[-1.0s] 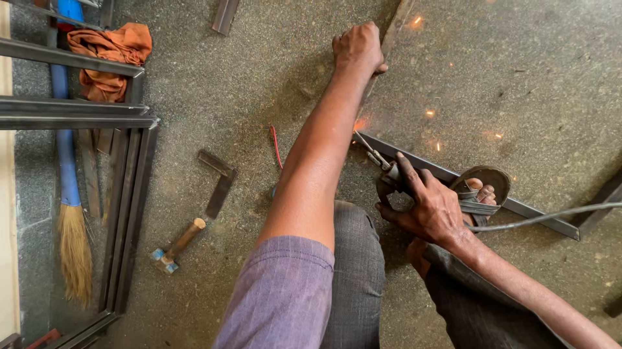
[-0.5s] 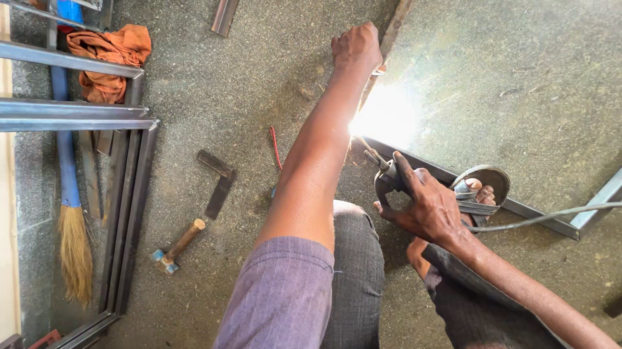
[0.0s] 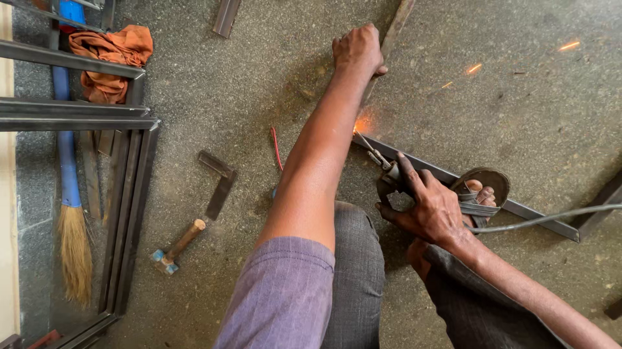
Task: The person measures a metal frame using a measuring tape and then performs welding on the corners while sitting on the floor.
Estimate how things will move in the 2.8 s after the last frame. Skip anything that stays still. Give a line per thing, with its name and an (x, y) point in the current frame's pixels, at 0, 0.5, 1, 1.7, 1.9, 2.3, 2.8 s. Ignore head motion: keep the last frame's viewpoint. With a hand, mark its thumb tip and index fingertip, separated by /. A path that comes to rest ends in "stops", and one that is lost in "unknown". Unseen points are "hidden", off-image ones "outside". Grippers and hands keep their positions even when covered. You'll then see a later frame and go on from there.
left hand: (384, 62)/(367, 47) (371, 54)/(367, 48) (383, 63)/(368, 48) (377, 57)/(368, 47) (382, 62)/(368, 47) (382, 62)/(366, 49) (375, 58)/(367, 51)

